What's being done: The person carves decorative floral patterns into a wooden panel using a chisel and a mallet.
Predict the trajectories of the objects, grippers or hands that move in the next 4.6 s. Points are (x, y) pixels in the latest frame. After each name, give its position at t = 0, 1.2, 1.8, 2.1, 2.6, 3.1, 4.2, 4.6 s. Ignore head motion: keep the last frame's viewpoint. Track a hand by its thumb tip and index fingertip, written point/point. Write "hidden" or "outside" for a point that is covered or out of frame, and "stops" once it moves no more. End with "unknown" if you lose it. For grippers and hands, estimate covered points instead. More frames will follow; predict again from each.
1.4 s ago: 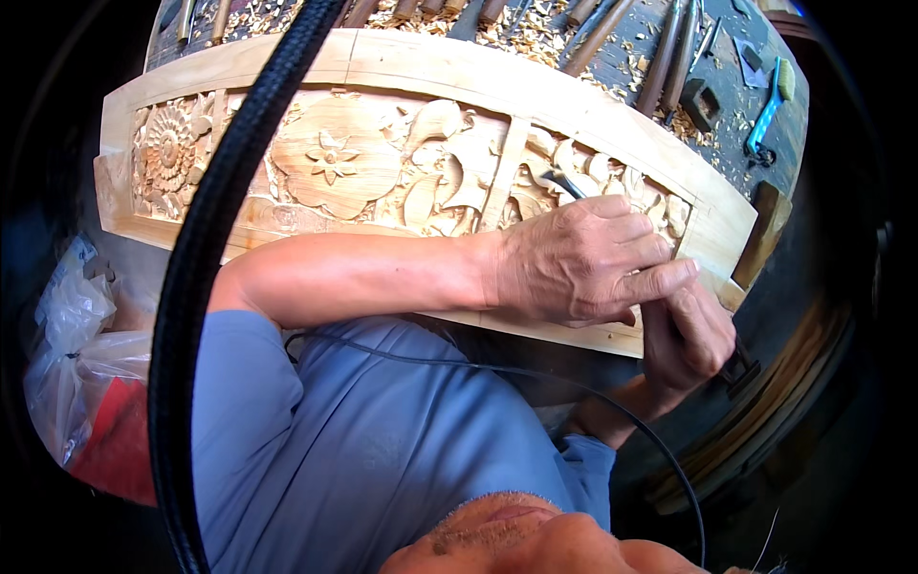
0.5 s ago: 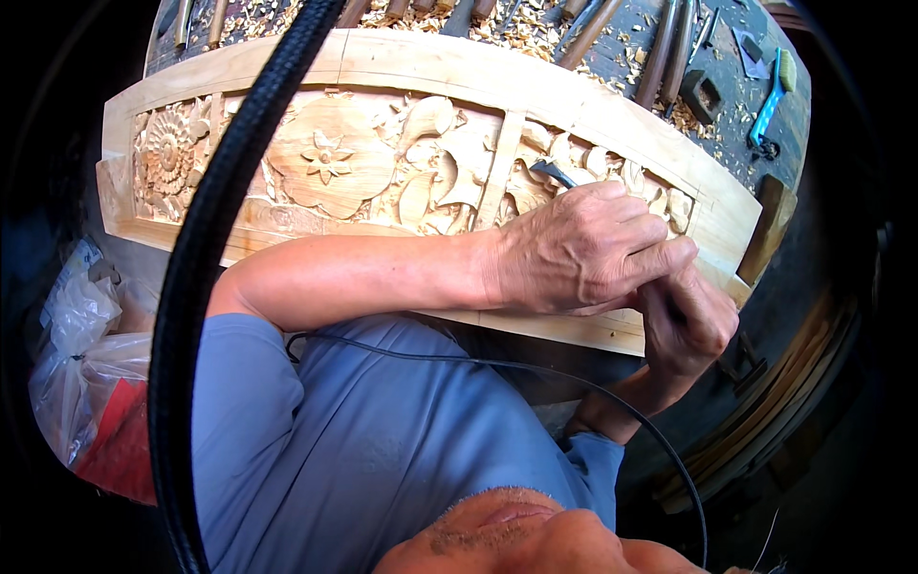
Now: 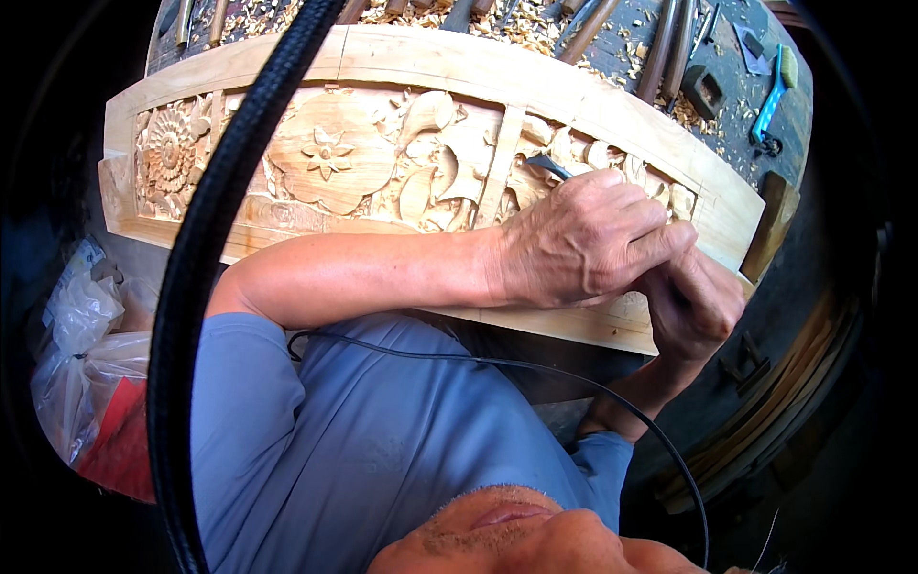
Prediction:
wood-handled carving chisel with flared blade: (631, 227) (618, 257) (613, 256) (608, 252) (606, 255) (605, 251) (611, 250) (610, 241)
left hand: (636, 266)/(691, 229) (636, 299)/(679, 280) (629, 317)/(667, 282) (628, 300)/(661, 276) (627, 313)/(662, 282) (624, 304)/(656, 279) (628, 309)/(674, 279) (636, 296)/(676, 259)
right hand: (644, 256)/(655, 252) (632, 289)/(640, 280) (620, 299)/(631, 289) (617, 288)/(627, 286) (612, 291)/(622, 285) (616, 286)/(624, 281) (619, 288)/(630, 277) (626, 279)/(633, 269)

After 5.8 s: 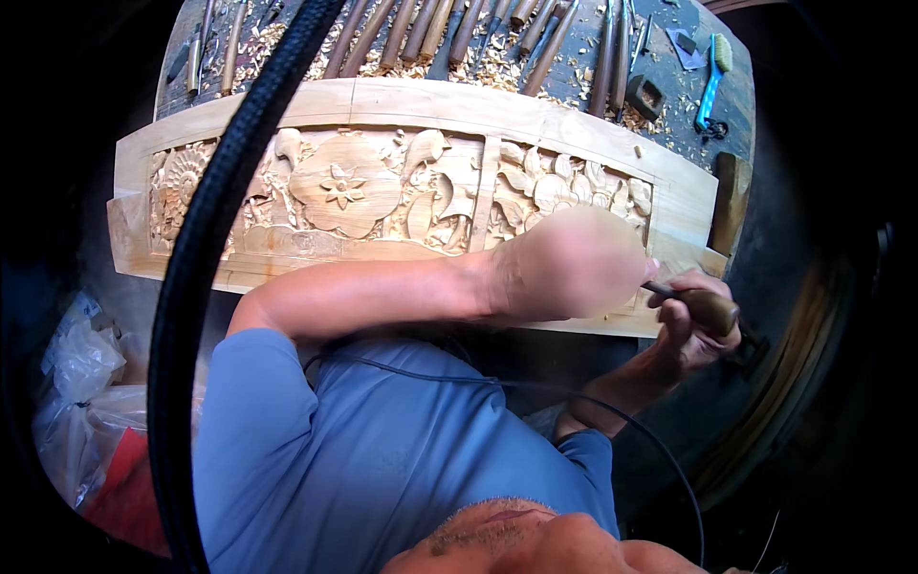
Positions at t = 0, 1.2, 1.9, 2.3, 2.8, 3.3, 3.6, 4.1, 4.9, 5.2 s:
wood-handled carving chisel with flared blade: (638, 283) (425, 137) (433, 133) (435, 134) (436, 129) (431, 137) (428, 133) (441, 135) (669, 174) (650, 177)
left hand: (614, 283)/(653, 261) (419, 189)/(453, 129) (449, 200)/(459, 126) (441, 197)/(448, 130) (434, 194)/(442, 133) (439, 210)/(445, 132) (428, 208)/(432, 135) (451, 214)/(455, 139) (486, 267)/(493, 250) (520, 268)/(529, 257)
right hand: (665, 298)/(685, 284) (323, 119)/(357, 90) (335, 126)/(358, 90) (336, 115)/(368, 93) (344, 105)/(382, 89) (336, 127)/(370, 97) (334, 128)/(365, 77) (349, 120)/(382, 74) (716, 107)/(702, 99) (751, 150)/(711, 133)

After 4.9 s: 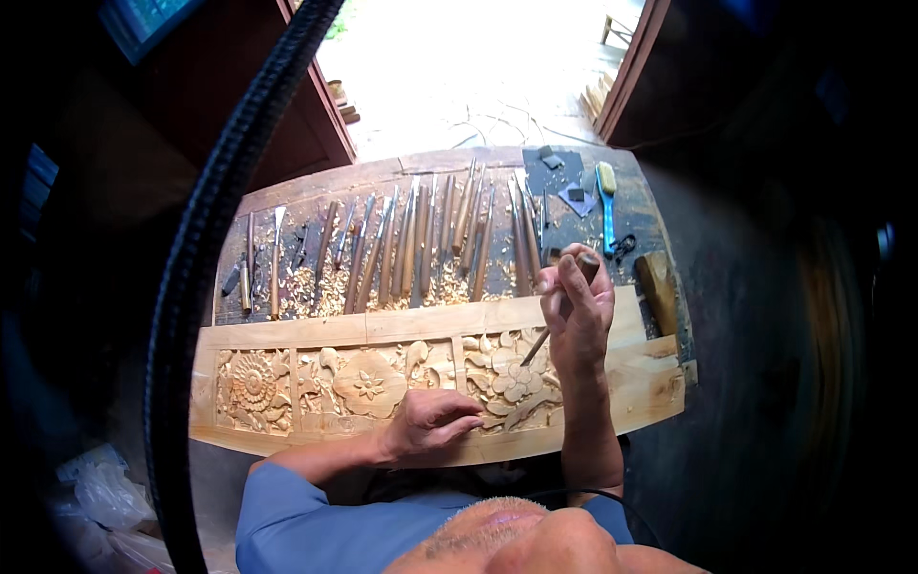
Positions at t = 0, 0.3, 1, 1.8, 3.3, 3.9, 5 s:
wood-handled carving chisel with flared blade: (558, 316) (550, 324) (527, 314) (514, 329) (521, 330) (502, 341) (499, 348)
left hand: (477, 425)/(478, 411) (495, 416)/(497, 406) (474, 372)/(480, 361) (498, 349)/(498, 339) (500, 354)/(501, 336) (500, 355)/(500, 344) (495, 366)/(496, 353)
right hand: (567, 256)/(564, 254) (610, 261)/(578, 271) (567, 253)/(546, 273) (548, 272)/(528, 306) (624, 265)/(534, 317) (571, 264)/(520, 332) (527, 321)/(502, 353)

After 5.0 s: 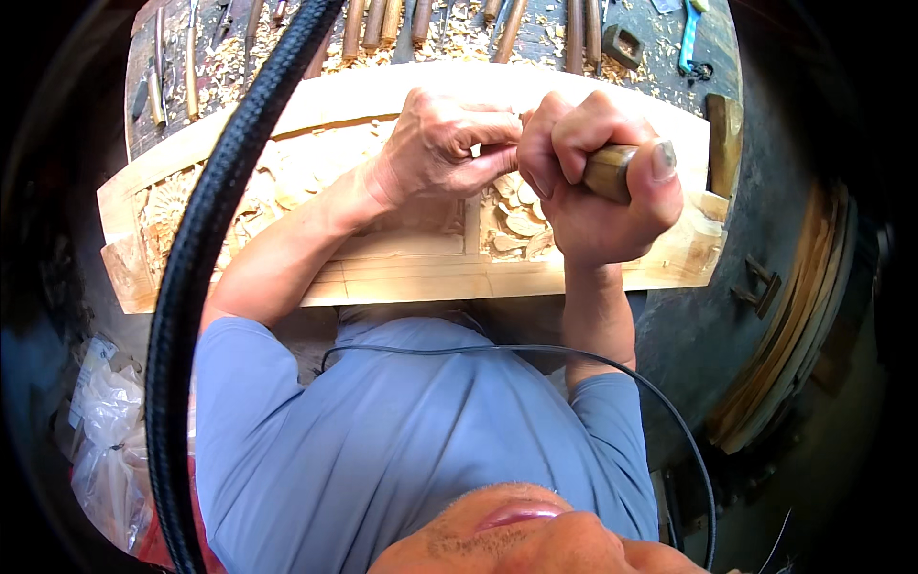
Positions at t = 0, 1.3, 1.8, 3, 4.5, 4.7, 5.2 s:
wood-handled carving chisel with flared blade: (548, 146) (566, 81) (566, 82) (571, 86) (581, 90) (584, 85) (601, 87)
left hand: (519, 163)/(524, 145) (532, 113)/(542, 101) (533, 114)/(548, 91) (534, 116)/(544, 95) (530, 119)/(538, 105) (539, 120)/(539, 107) (521, 84)/(526, 88)
right hand: (666, 141)/(570, 165) outside/(629, 21) outside/(632, 23) outside/(655, 47) (676, 7)/(655, 65) (668, 7)/(645, 51) (708, 22)/(675, 65)

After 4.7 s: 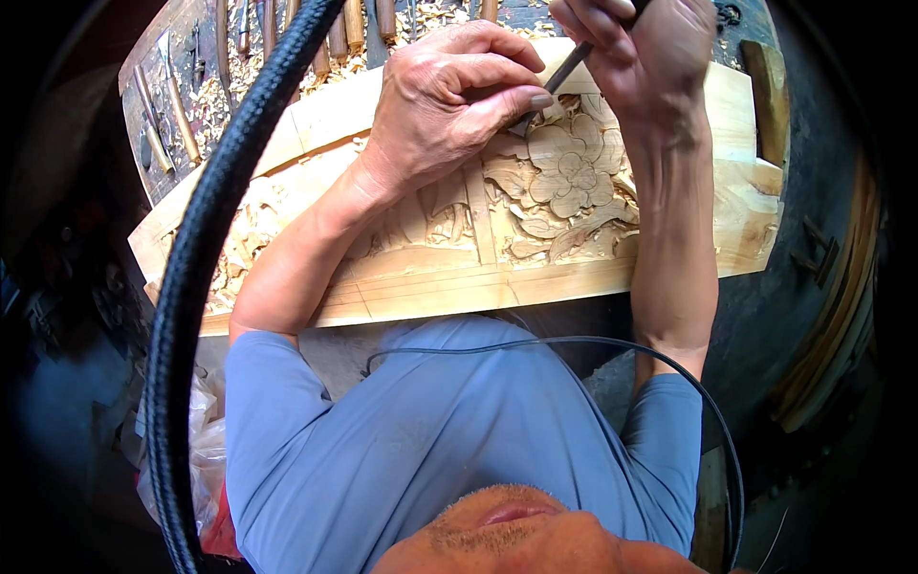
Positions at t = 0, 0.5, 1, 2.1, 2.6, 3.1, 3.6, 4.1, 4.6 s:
wood-handled carving chisel with flared blade: (585, 49) (606, 48) (593, 50) (593, 52) (585, 55) (572, 55) (661, 68) (776, 20) outside
left hand: (542, 100)/(539, 84) (507, 62)/(518, 64) (540, 101)/(538, 82) (532, 107)/(544, 83) (548, 104)/(551, 82) (536, 98)/(535, 83) (486, 45)/(511, 42) (470, 32)/(497, 23) (483, 39)/(502, 31)

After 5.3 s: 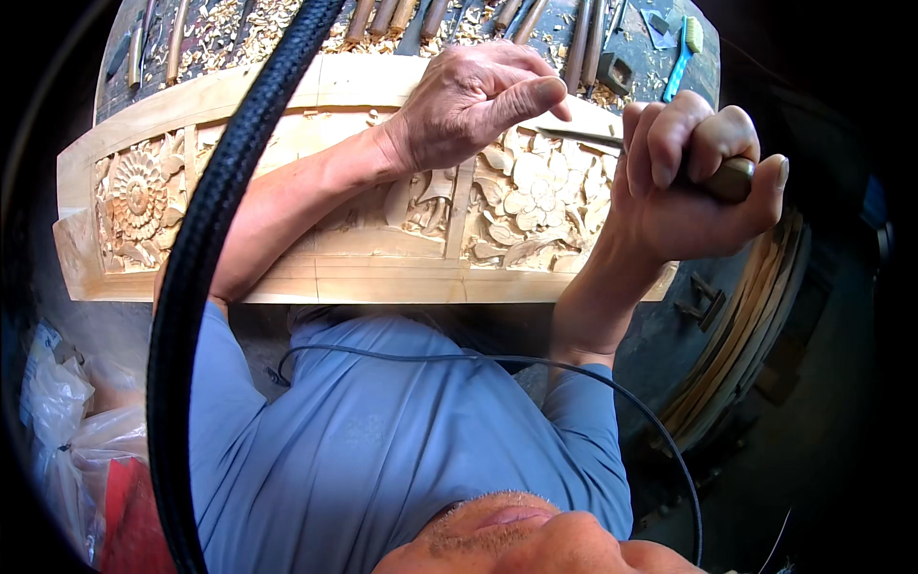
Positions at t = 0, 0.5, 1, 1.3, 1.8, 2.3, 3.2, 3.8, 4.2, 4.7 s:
wood-handled carving chisel with flared blade: (638, 148) (589, 145) (582, 141) (573, 156) (686, 189) (467, 79) (422, 124) (441, 122) (439, 122) (448, 125)
left hand: (562, 99)/(557, 112) (560, 110)/(529, 136) (567, 106)/(547, 133) (565, 94)/(530, 138) (544, 70)/(544, 99) (347, 153)/(439, 70) (478, 176)/(483, 90) (472, 217)/(470, 83) (500, 203)/(447, 96) (506, 243)/(459, 100)
right hand: (786, 174)/(696, 168) (734, 117)/(650, 152) (716, 100)/(634, 138) (690, 141)/(619, 172) (815, 264)/(734, 202) (354, 20)/outside (306, 143)/(333, 107) (297, 155)/(333, 108) (304, 104)/(345, 101) (315, 104)/(348, 104)

